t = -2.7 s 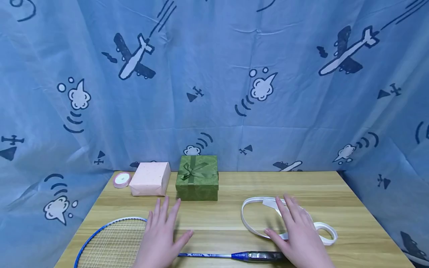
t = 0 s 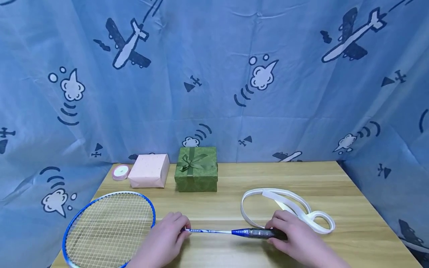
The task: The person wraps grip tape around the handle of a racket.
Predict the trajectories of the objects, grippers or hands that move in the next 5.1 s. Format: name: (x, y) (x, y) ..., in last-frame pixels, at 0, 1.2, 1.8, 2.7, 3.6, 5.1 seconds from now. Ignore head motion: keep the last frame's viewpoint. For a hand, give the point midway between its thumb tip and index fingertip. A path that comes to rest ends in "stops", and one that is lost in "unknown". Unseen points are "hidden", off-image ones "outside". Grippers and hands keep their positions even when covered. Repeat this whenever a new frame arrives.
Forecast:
blue and white badminton racket: (190, 231) (177, 203) (170, 194) (176, 195) (176, 196) (174, 192)
white grip tape: (290, 208) (290, 208) (290, 208) (290, 208) (282, 216) (260, 214)
left hand: (197, 232) (188, 205) (180, 196) (190, 200) (190, 199) (190, 195)
right hand: (272, 236) (274, 206) (273, 198) (288, 177) (279, 194) (244, 194)

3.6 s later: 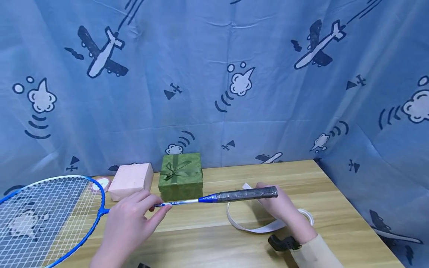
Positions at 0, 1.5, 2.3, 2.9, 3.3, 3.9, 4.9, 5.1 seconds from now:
blue and white badminton racket: (160, 205) (158, 202) (166, 203) (147, 208) (150, 206) (146, 205) (148, 209) (148, 209)
white grip tape: (261, 216) (236, 217) (240, 211) (239, 209) (229, 205) (219, 195) (219, 205) (218, 206)
left hand: (174, 207) (174, 203) (175, 204) (214, 195) (219, 196) (215, 193) (216, 198) (217, 198)
right hand: (262, 195) (228, 197) (231, 190) (231, 194) (230, 196) (232, 199) (227, 198) (226, 200)

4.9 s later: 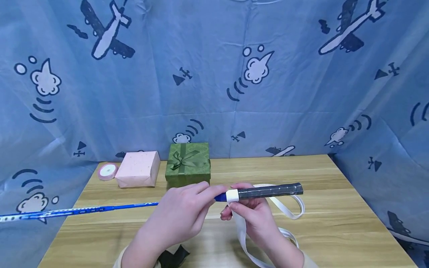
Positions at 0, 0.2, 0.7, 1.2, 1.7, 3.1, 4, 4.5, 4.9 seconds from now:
blue and white badminton racket: (154, 204) (155, 204) (158, 203) (157, 203) (158, 205) (155, 213) (156, 213) (179, 184) (174, 180)
white grip tape: (243, 223) (241, 224) (240, 222) (240, 222) (239, 221) (238, 222) (240, 223) (262, 204) (259, 200)
left hand: (227, 196) (227, 196) (234, 197) (230, 196) (231, 197) (223, 203) (228, 202) (182, 180) (175, 177)
right hand: (237, 196) (237, 197) (240, 197) (242, 197) (241, 196) (234, 204) (235, 201) (265, 182) (262, 173)

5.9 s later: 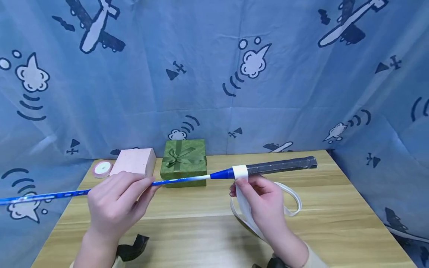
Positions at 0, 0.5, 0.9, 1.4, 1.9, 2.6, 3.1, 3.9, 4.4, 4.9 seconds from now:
white grip tape: (244, 199) (243, 202) (243, 205) (242, 205) (239, 207) (239, 207) (238, 206) (243, 205) stops
right hand: (243, 182) (241, 181) (242, 184) (241, 189) (239, 188) (237, 188) (236, 186) (241, 187) stops

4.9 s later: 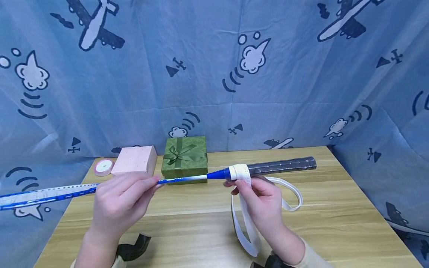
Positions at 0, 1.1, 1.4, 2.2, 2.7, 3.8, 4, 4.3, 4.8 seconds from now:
white grip tape: (245, 199) (243, 197) (243, 194) (242, 191) (241, 187) (238, 175) stops

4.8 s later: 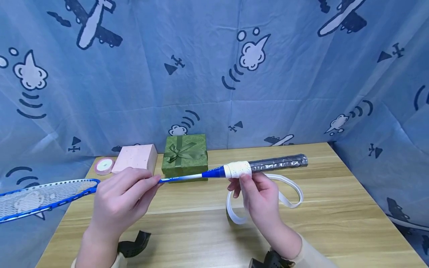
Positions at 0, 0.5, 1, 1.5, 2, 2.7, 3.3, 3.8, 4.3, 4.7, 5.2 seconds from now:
right hand: (245, 174) (247, 174) (246, 179) (251, 178) (254, 178) (255, 183) (255, 181) (256, 179) (251, 177) stops

